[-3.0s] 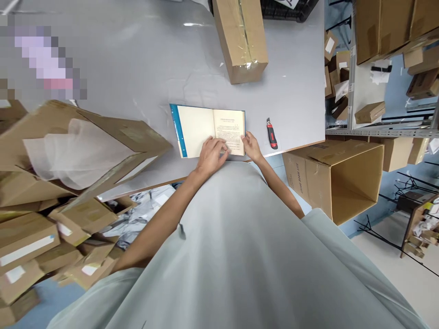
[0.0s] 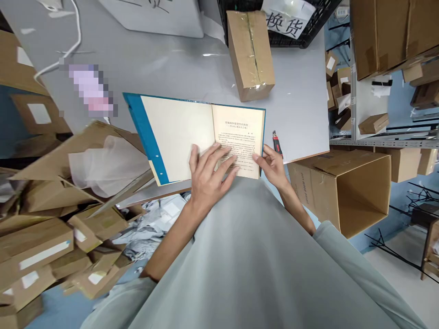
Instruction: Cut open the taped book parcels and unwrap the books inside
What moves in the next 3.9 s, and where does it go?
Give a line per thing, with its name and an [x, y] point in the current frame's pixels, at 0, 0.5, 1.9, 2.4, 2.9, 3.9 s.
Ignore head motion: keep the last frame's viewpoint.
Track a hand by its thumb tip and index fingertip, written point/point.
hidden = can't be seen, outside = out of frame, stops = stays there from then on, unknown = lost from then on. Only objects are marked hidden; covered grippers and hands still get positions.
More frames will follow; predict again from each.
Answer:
blue hardcover book: [206, 139] [217, 139] [221, 150] [227, 150] [222, 151] [215, 148]
left hand: [235, 168]/[237, 159] [243, 165]/[246, 152] [233, 165]/[235, 155] [219, 164]/[222, 155] unknown
right hand: [253, 154]/[244, 145] [261, 151]/[251, 144] [229, 155]/[230, 152] [244, 152]/[244, 156] [237, 154]/[236, 155] [212, 156]/[226, 148]

